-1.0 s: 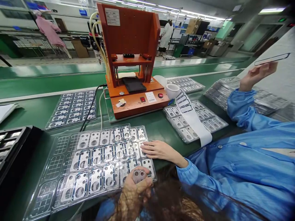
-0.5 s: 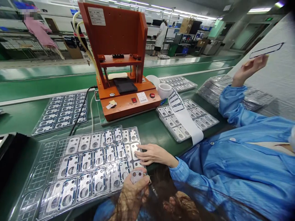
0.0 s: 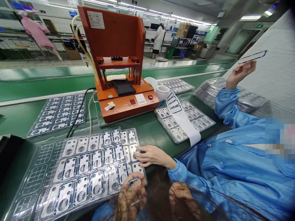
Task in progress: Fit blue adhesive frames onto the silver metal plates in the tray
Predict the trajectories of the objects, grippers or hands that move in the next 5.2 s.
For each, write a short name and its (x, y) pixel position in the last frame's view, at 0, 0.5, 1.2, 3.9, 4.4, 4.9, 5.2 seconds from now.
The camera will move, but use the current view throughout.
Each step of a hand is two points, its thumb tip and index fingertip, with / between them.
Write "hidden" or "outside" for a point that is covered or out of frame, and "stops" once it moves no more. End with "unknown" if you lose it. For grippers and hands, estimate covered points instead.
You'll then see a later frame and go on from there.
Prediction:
silver metal plate: (133, 186) (131, 195) (130, 197) (124, 195) (126, 192) (160, 156) (172, 143)
black tweezers: (165, 193) (178, 193) (177, 194) hidden hidden (200, 178) (196, 157)

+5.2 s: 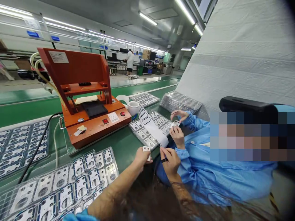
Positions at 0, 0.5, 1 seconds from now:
black tweezers: (164, 160) (155, 164) (157, 161)
left hand: (151, 149)/(150, 149) (143, 151)/(142, 149) unknown
right hand: (161, 149)/(160, 148) (153, 153)/(151, 152) (155, 151)/(153, 148)

